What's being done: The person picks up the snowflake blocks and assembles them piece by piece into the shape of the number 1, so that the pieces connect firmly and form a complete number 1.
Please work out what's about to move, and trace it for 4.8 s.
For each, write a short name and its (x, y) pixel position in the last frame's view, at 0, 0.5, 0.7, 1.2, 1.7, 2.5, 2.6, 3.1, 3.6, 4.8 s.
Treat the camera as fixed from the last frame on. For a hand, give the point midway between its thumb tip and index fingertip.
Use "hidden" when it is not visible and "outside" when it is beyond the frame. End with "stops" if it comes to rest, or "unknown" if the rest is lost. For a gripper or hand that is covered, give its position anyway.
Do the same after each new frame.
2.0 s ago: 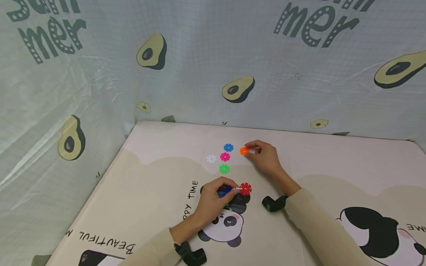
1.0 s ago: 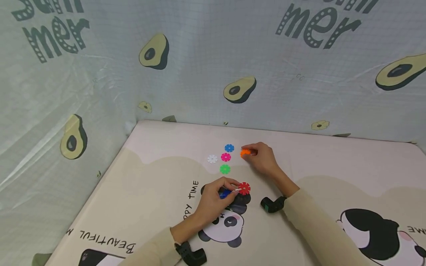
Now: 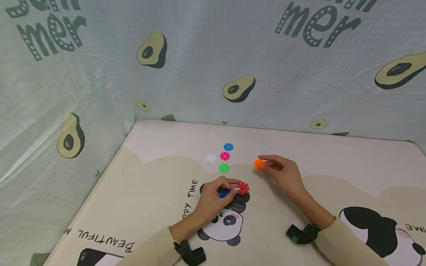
orange snowflake block: (260, 165) (261, 180) (263, 186) (259, 190) (258, 193) (255, 196) (255, 196) (252, 198) stops
left hand: (233, 192) (234, 192) (235, 194) (236, 194) (237, 195) (237, 195) (237, 196) (237, 197) (237, 197) (244, 197)
right hand: (257, 163) (260, 178) (261, 183) (258, 189) (256, 192) (253, 196) (253, 196) (252, 199) (251, 200) (250, 196)

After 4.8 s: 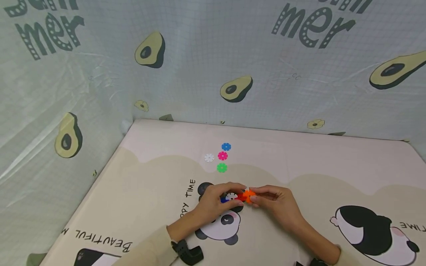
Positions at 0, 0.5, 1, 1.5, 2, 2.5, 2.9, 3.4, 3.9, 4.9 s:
green snowflake block: (222, 168) (222, 168) (222, 168) (222, 168) (222, 168) (222, 168) (221, 168) (222, 168) (222, 169) (248, 166)
right hand: (248, 195) (248, 196) (249, 196) (254, 185) (240, 168) (224, 165) (219, 166) (218, 166) (218, 168) (245, 165)

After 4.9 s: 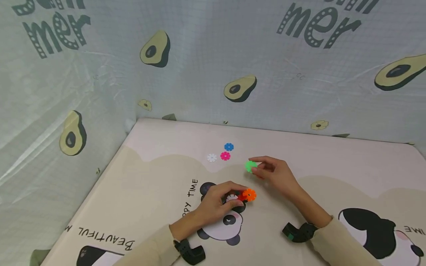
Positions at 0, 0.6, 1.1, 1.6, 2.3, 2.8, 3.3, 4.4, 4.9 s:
green snowflake block: (251, 166) (259, 178) (262, 185) (260, 187) (260, 189) (261, 192) (260, 194) stops
right hand: (248, 165) (257, 176) (260, 182) (259, 185) (259, 186) (260, 190) (258, 192) (257, 194) (256, 195)

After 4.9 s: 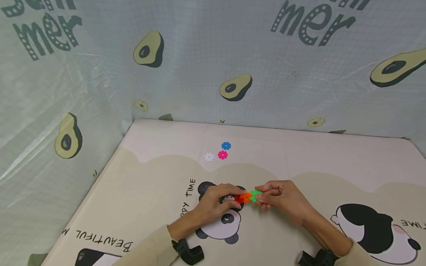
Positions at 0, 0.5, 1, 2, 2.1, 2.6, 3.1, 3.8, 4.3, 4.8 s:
multicolored snowflake block chain: (231, 199) (230, 196) (228, 191) (221, 191) stops
orange snowflake block: (246, 197) (245, 193) (244, 189) (230, 188) stops
green snowflake block: (255, 196) (255, 192) (253, 189) (239, 188) stops
pink snowflake block: (222, 155) (222, 155) (222, 155) (222, 155) (222, 155) (222, 155) (222, 155) (222, 155) (225, 157) (230, 159)
left hand: (240, 199) (240, 196) (237, 190) stops
right hand: (253, 194) (254, 191) (252, 188) (239, 184) (239, 184) (240, 183) (238, 163) (220, 156) (219, 156) (225, 158)

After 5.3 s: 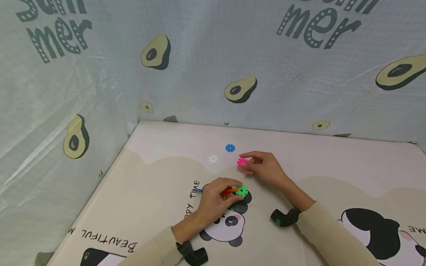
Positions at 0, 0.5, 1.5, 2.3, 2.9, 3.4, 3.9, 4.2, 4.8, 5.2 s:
pink snowflake block: (242, 163) (254, 173) (254, 189) (254, 188) (253, 190) (251, 191) stops
right hand: (239, 161) (251, 171) (253, 188) (253, 188) (252, 191) (250, 193) (249, 194) stops

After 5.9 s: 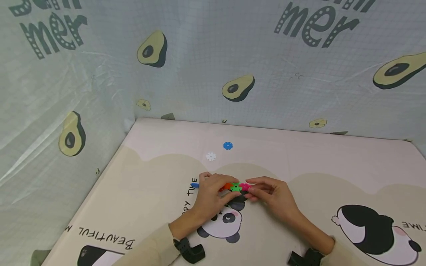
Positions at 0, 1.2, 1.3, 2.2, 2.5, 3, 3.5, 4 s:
multicolored snowflake block chain: (222, 188) (216, 182) stops
pink snowflake block: (245, 187) (238, 180) stops
blue snowflake block: (228, 146) (228, 146) (228, 146) (228, 146) (227, 146) (229, 147) (234, 153) (247, 163)
right hand: (245, 186) (240, 161) (238, 156) (225, 145) (225, 145) (226, 146) (231, 150) (244, 161)

